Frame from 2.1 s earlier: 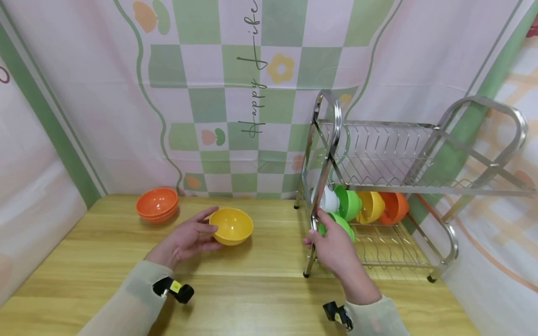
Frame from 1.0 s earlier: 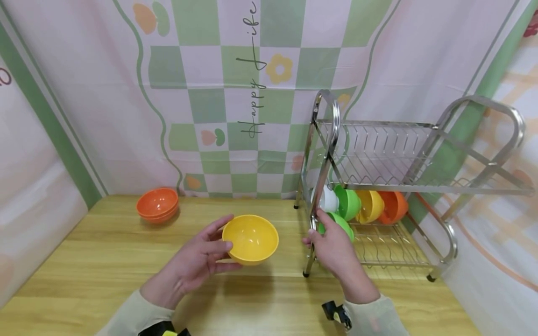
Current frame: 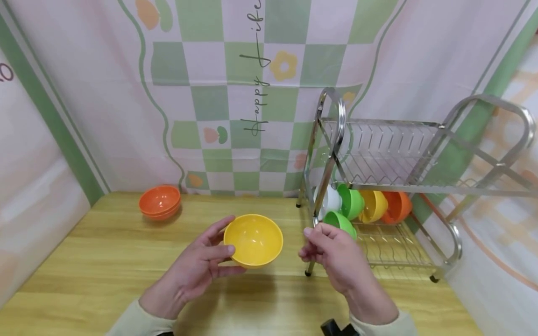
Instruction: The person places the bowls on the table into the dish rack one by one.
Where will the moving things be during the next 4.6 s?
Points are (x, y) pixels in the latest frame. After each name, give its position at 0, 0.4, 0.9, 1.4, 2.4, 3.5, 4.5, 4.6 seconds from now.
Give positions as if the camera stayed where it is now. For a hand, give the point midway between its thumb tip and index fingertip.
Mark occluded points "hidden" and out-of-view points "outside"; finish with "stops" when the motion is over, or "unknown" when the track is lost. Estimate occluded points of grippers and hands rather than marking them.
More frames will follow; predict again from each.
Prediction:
yellow plastic bowl: (253, 241) (255, 243) (259, 245) (260, 246) (270, 247) (349, 232) (379, 221) (380, 221)
left hand: (246, 232) (248, 234) (253, 235) (254, 235) (265, 237) (290, 220) (321, 217) (322, 217)
right hand: (317, 237) (304, 224) (297, 221) (294, 225) (302, 227) (381, 214) (400, 207) (398, 208)

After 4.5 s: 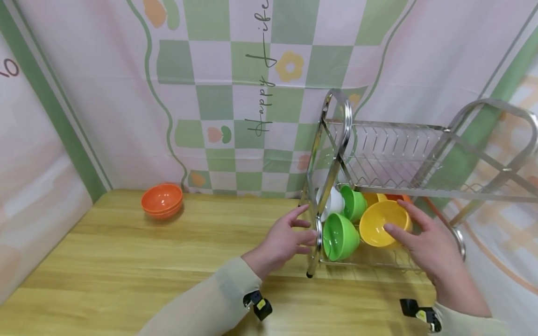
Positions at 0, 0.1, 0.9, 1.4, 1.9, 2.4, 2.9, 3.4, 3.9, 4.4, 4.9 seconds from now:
yellow plastic bowl: (384, 224) (385, 224) (368, 235) stops
left hand: (324, 218) (325, 218) (332, 222) (332, 222) (332, 222) (333, 222) (332, 222) (326, 219) (267, 200) (176, 185) (151, 194)
right hand: (404, 210) (402, 211) (373, 227) (370, 227) (376, 219) (381, 216) (382, 204) (353, 203) (335, 206) (328, 211) (329, 215)

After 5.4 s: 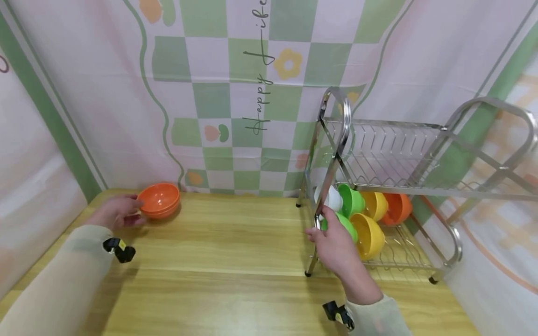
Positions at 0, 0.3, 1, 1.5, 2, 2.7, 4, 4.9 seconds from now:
orange plastic bowl: (159, 198) (159, 200) (161, 205) (158, 198) (159, 190) (174, 192) (245, 249) (252, 255)
left hand: (150, 202) (150, 203) (153, 201) (152, 191) (154, 185) (168, 182) (232, 233) (242, 241)
right hand: (328, 214) (328, 214) (328, 214) (328, 214) (328, 214) (328, 215) (328, 214) (317, 237)

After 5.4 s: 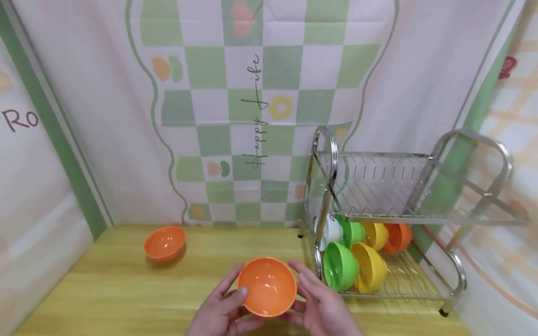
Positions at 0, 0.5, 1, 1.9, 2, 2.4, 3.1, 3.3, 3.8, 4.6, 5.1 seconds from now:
orange plastic bowl: (267, 287) (278, 293) (291, 292) (378, 260) (387, 256) (416, 252) (410, 256) (404, 261) (391, 262) (385, 263) (384, 263)
left hand: (257, 276) (267, 278) (279, 275) (311, 247) (314, 245) (321, 246) (330, 249) stops
right hand: (305, 266) (310, 273) (324, 272) (423, 262) (434, 259) (465, 253) (442, 252) (433, 255) (417, 257) (411, 257) (411, 257)

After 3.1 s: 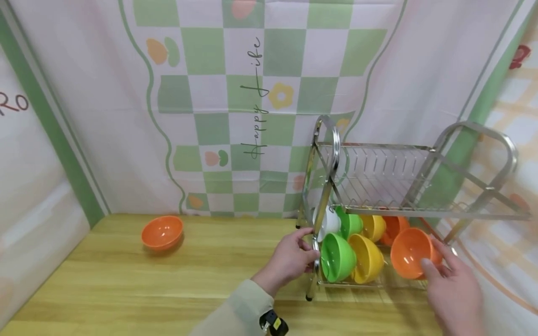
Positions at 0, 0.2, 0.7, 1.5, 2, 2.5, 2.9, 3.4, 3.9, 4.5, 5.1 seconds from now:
orange plastic bowl: (414, 254) (408, 258) (394, 258) (388, 259) stops
left hand: (329, 241) (329, 241) (328, 242) (328, 242) (328, 242) (328, 242) (328, 242) (328, 242) (328, 242) (323, 242) (275, 230)
right hand: (441, 246) (431, 249) (415, 250) (409, 250) (408, 250) (408, 250) (414, 244) (420, 239) (390, 231) (352, 224) (329, 226)

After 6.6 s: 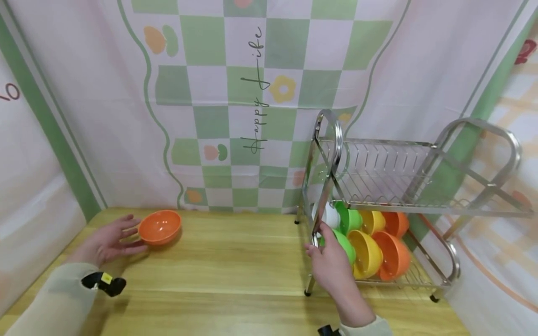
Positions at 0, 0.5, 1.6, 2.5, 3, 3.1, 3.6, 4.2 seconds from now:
orange plastic bowl: (160, 228) (161, 228) (161, 228) (171, 232) (177, 230) (180, 230) (193, 231) (209, 236)
left hand: (146, 219) (153, 223) (159, 227) (172, 230) (178, 228) (180, 228) (193, 227) (208, 232)

